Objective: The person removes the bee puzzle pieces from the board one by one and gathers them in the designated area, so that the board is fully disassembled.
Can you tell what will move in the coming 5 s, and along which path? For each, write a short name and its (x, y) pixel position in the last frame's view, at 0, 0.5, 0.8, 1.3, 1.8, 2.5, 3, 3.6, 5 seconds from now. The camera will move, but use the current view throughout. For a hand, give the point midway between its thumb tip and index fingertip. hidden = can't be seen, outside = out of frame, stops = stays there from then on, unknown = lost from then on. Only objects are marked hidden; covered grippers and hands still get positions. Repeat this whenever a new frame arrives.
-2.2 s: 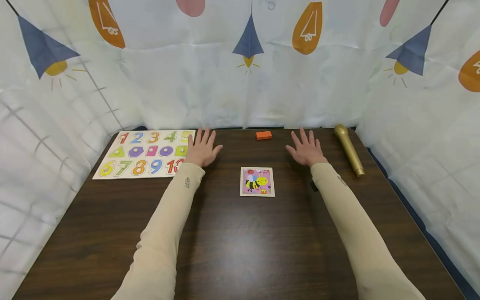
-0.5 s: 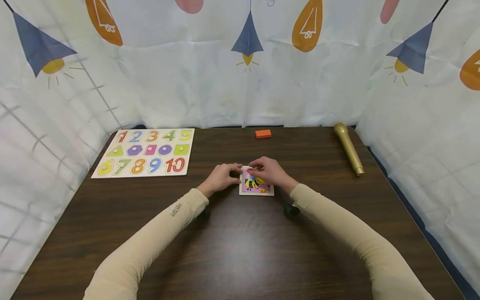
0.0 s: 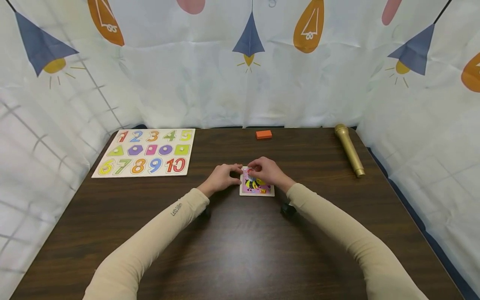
pink jigsaw piece with red patch: (247, 172) (248, 173) (247, 173) (247, 172) (248, 172) (247, 172) (247, 171) (253, 164) (287, 153)
right hand: (241, 172) (241, 174) (241, 174) (240, 173) (240, 173) (242, 173) (242, 172) (248, 164) (283, 153)

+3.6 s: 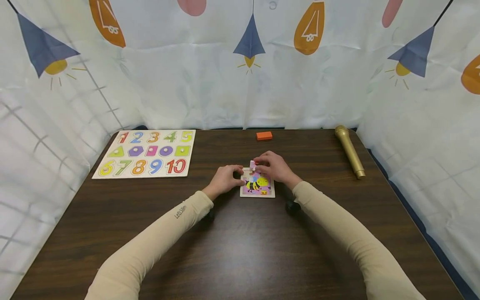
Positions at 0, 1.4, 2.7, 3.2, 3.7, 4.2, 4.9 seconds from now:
pink jigsaw piece with red patch: (253, 165) (287, 154) stops
right hand: (249, 165) (283, 155) (283, 154) (283, 154) (275, 154) (249, 173) (246, 175)

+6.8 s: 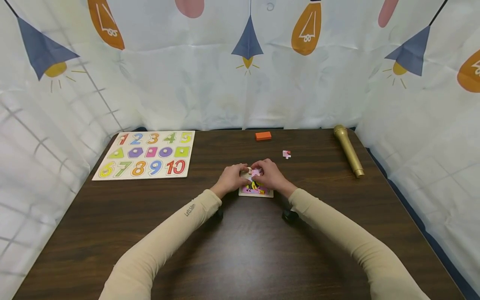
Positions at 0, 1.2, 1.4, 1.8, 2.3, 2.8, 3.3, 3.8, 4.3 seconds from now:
pink jigsaw edge piece: (256, 172) (257, 172) (256, 173) (256, 173) (255, 172) (260, 170) (286, 154) (299, 155) (299, 155)
right hand: (244, 175) (247, 176) (247, 176) (247, 176) (247, 175) (254, 171) (282, 157) (294, 156) (295, 156)

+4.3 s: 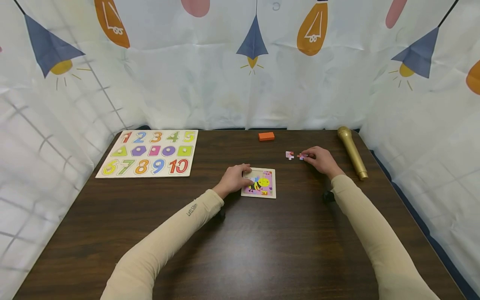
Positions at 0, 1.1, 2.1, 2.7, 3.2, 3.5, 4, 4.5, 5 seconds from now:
right hand: (298, 157) (298, 157) (277, 164) (260, 177) (258, 179) stops

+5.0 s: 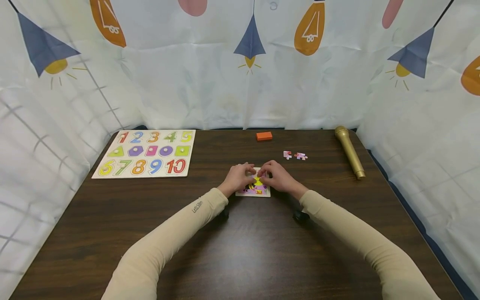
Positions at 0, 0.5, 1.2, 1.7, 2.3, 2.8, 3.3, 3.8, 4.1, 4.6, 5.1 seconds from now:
pink jigsaw corner piece: (262, 174) (262, 174) (263, 175) (262, 173) (273, 165) (305, 155) (315, 157) stops
right hand: (253, 180) (253, 179) (254, 178) (254, 178) (266, 168) (298, 158) (311, 159) stops

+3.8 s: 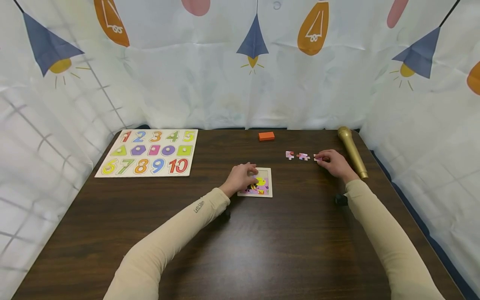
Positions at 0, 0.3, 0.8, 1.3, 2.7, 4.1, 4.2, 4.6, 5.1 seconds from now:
right hand: (312, 160) (312, 160) (312, 161) (312, 160) (304, 157) (242, 181) stops

